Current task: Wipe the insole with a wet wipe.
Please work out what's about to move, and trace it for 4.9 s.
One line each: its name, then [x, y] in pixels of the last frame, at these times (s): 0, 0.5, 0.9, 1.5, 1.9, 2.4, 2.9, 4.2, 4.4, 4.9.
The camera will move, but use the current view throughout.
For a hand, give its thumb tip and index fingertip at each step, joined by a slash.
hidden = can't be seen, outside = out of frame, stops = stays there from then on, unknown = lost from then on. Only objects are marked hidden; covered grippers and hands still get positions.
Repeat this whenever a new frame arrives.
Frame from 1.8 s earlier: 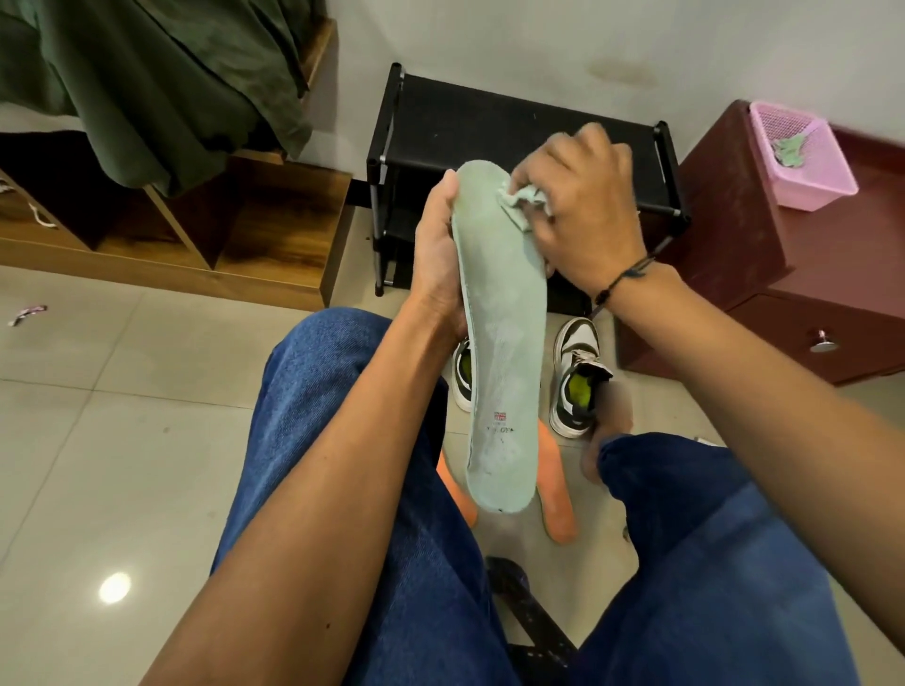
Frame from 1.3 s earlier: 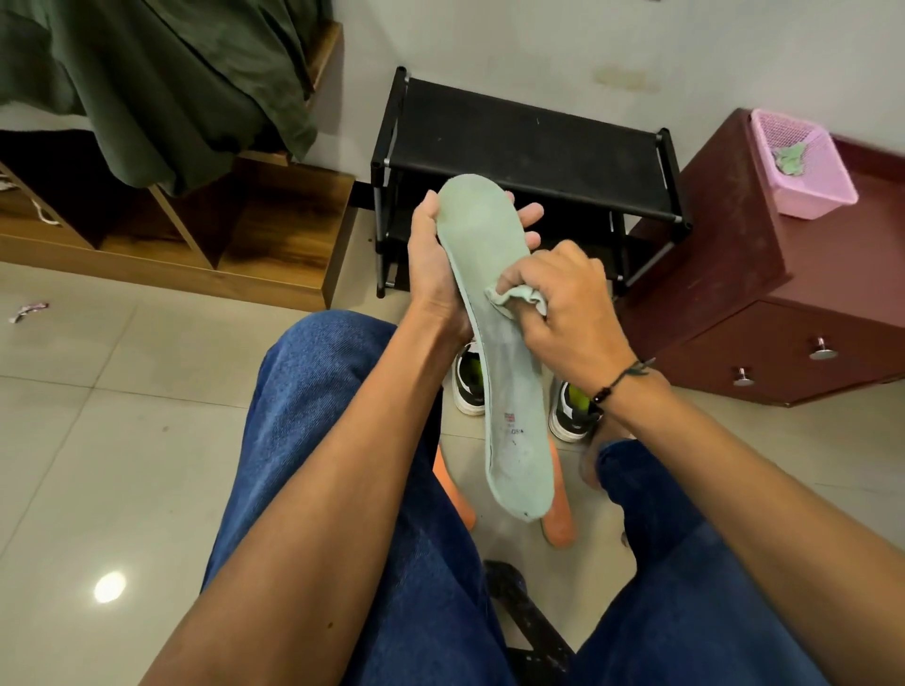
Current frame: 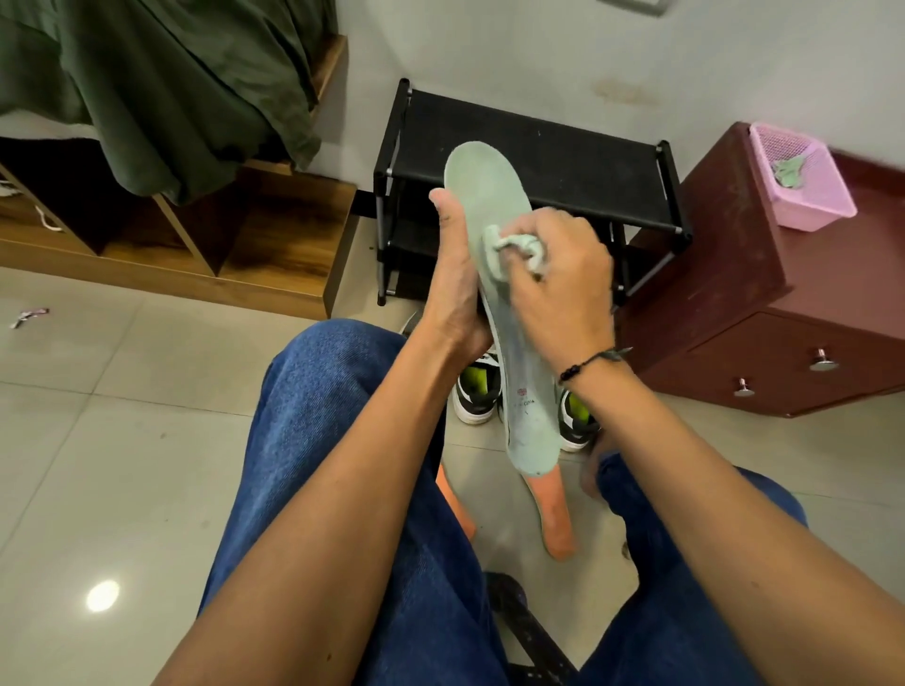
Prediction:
pale green insole: [509, 308] [518, 312] [509, 321] [516, 321] [508, 318] [522, 321] [511, 320] [512, 324] [512, 325] [510, 334]
crumpled pale green wet wipe: [515, 249] [516, 249] [484, 256] [531, 215] [481, 242] [555, 195] [486, 216] [563, 166] [520, 223] [509, 281]
left hand: [436, 201]/[534, 218] [444, 201]/[529, 210] [440, 204]/[519, 212] [442, 203]/[523, 215] [454, 200]/[511, 211] [465, 204]/[532, 219] [453, 201]/[518, 206] [452, 202]/[528, 213] [447, 197]/[538, 217] [480, 215]/[540, 237]
right hand: [508, 247]/[503, 241] [542, 232]/[535, 243] [474, 250]/[478, 251] [536, 201]/[543, 214] [472, 222]/[478, 237] [556, 180]/[564, 192] [477, 202]/[487, 218] [568, 154]/[565, 159] [511, 216]/[512, 218] [517, 259]/[517, 271]

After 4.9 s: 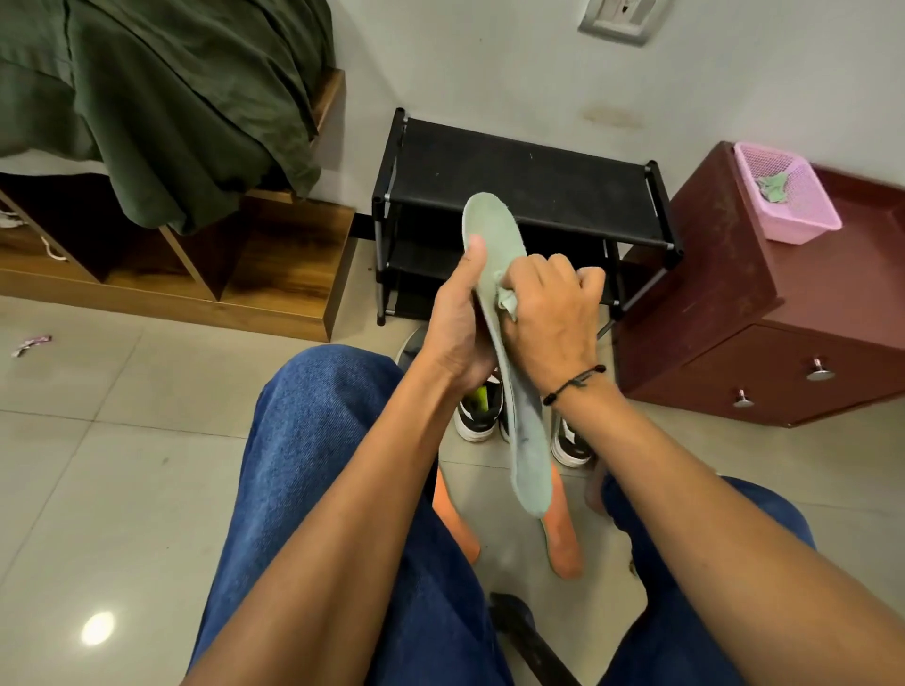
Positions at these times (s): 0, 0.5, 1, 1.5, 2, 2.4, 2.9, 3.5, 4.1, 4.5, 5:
pale green insole: [509, 354] [518, 348] [492, 345] [515, 344] [492, 343] [513, 353] [488, 360] [488, 343] [504, 335] [492, 337] [510, 328]
crumpled pale green wet wipe: [506, 301] [561, 264] [494, 306] [523, 274] [477, 357] [511, 264] [482, 348] [470, 325] [521, 285] [467, 308] [521, 270]
left hand: [477, 239]/[536, 259] [446, 236]/[525, 247] [426, 237]/[528, 248] [437, 237]/[525, 242] [421, 241]/[520, 246] [435, 242]/[526, 252] [419, 250]/[514, 258] [407, 242]/[499, 239] [406, 242]/[520, 240] [408, 237]/[503, 240] [405, 235]/[518, 235]
right hand: [514, 280]/[514, 292] [559, 255]/[559, 262] [486, 307]/[475, 302] [524, 267]/[516, 258] [459, 353]/[451, 355] [511, 258]/[499, 254] [464, 334]/[469, 340] [463, 323]/[465, 324] [531, 265]/[532, 264] [465, 307]/[465, 311] [531, 254]/[536, 250]

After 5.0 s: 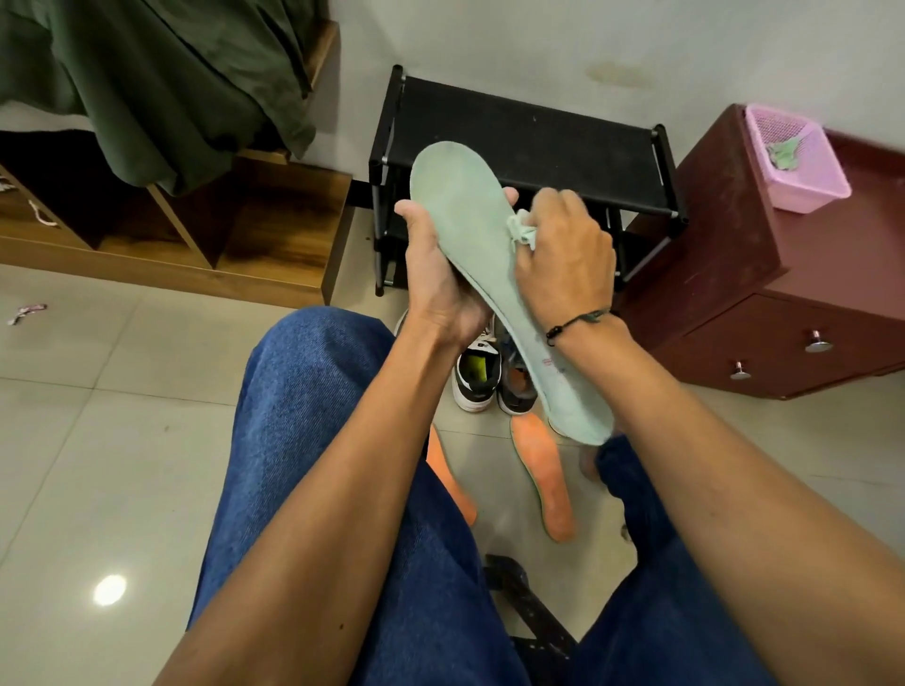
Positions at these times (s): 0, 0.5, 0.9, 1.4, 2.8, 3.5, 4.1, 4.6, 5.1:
pale green insole: [509, 290] [494, 308] [512, 310] [504, 316] [501, 306] [495, 294] [487, 256] [494, 250] [488, 244]
crumpled pale green wet wipe: [522, 231] [461, 245] [535, 206] [492, 216] [512, 227] [543, 267] [475, 260] [541, 223] [455, 246]
left hand: [403, 192]/[519, 192] [409, 197]/[522, 199] [425, 197]/[519, 206] [432, 199]/[520, 208] [429, 189]/[519, 203] [394, 189]/[496, 177] [414, 210]/[517, 201] [412, 197]/[536, 189] [418, 190]/[491, 204]
right hand: [532, 214]/[537, 211] [468, 241]/[469, 241] [549, 199]/[543, 199] [502, 215]/[506, 214] [513, 218]/[513, 220] [541, 256]/[536, 263] [471, 259]/[470, 253] [546, 216]/[550, 217] [462, 228]/[468, 241]

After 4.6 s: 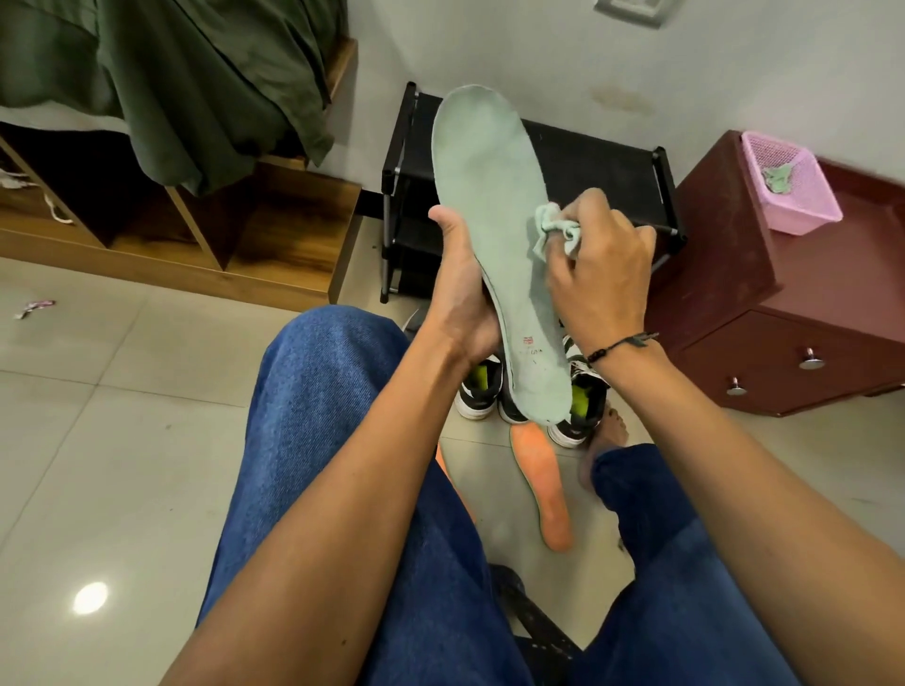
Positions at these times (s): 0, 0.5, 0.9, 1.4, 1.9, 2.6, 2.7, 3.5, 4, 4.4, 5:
pale green insole: [509, 255] [502, 250] [502, 260] [521, 294] [512, 314] [491, 316] [486, 314] [489, 319] [474, 308] stops
crumpled pale green wet wipe: [554, 231] [473, 249] [594, 223] [509, 235] [509, 279] [515, 208] [488, 256] [549, 170] [474, 275] [525, 194] [468, 290]
left hand: [434, 202]/[551, 198] [440, 196]/[505, 212] [427, 206]/[524, 210] [474, 221]/[550, 238] [477, 219]/[542, 246] [453, 221]/[552, 286] [451, 219]/[536, 264] [471, 234]/[545, 289] [451, 230]/[509, 263] [456, 227]/[527, 271] [450, 231]/[495, 256]
right hand: [560, 224]/[563, 225] [481, 232]/[485, 244] [599, 215]/[599, 213] [524, 225]/[523, 230] [505, 275]/[497, 275] [509, 194]/[496, 195] [485, 238]/[474, 242] [557, 158]/[544, 157] [482, 261]/[457, 249] [539, 187]/[527, 176] [473, 285]/[453, 260]

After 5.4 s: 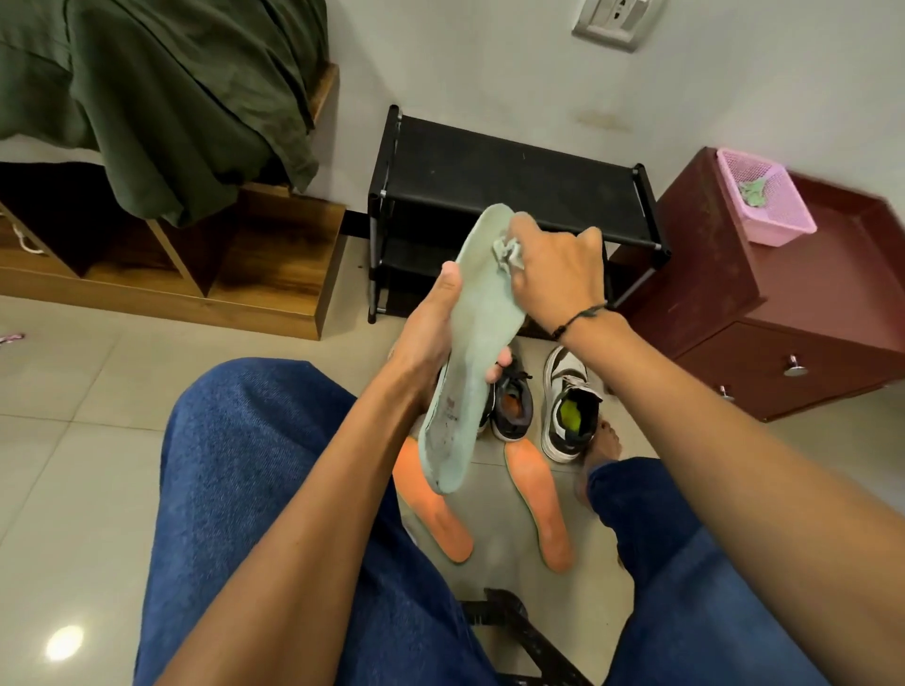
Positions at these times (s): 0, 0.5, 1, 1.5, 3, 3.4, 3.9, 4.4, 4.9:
pale green insole: [475, 347] [476, 338] [477, 335] [473, 335] [486, 328] [496, 327] [489, 309] [490, 328] [495, 302]
crumpled pale green wet wipe: [508, 252] [479, 324] [511, 233] [472, 295] [485, 345] [477, 255] [493, 325] [483, 289] [519, 235]
left hand: [454, 257]/[519, 296] [448, 267]/[486, 278] [444, 253]/[511, 290] [447, 263]/[504, 292] [448, 265]/[524, 288] [471, 254]/[527, 277] [451, 247]/[523, 268] [451, 257]/[518, 274] [450, 237]/[526, 263]
right hand: [526, 246]/[515, 226] [488, 321]/[482, 311] [523, 226]/[515, 208] [480, 295]/[475, 280] [471, 349]/[465, 350] [479, 256]/[464, 256] [484, 324]/[477, 323] [493, 280]/[471, 287] [521, 225]/[510, 221]

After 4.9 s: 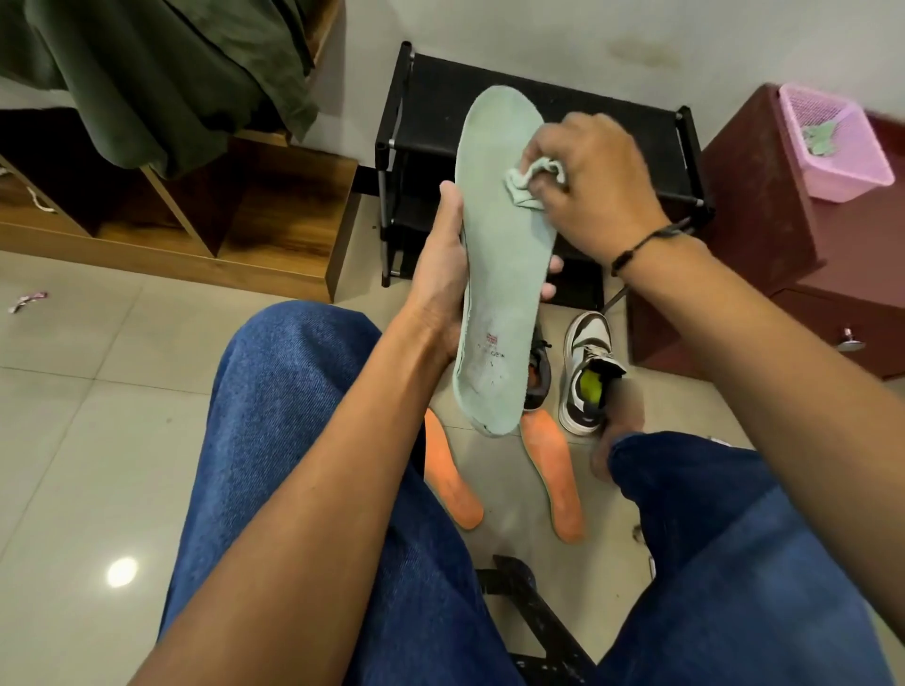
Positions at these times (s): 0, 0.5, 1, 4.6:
pale green insole: [503, 262] [494, 279] [490, 265] hidden
crumpled pale green wet wipe: [533, 182] [497, 268] [497, 210] [417, 336]
left hand: [450, 183]/[540, 216] [443, 210]/[516, 221] [433, 186]/[528, 189] unknown
right hand: [536, 170]/[523, 165] [512, 269]/[486, 264] [487, 199]/[479, 202] [420, 326]/[401, 327]

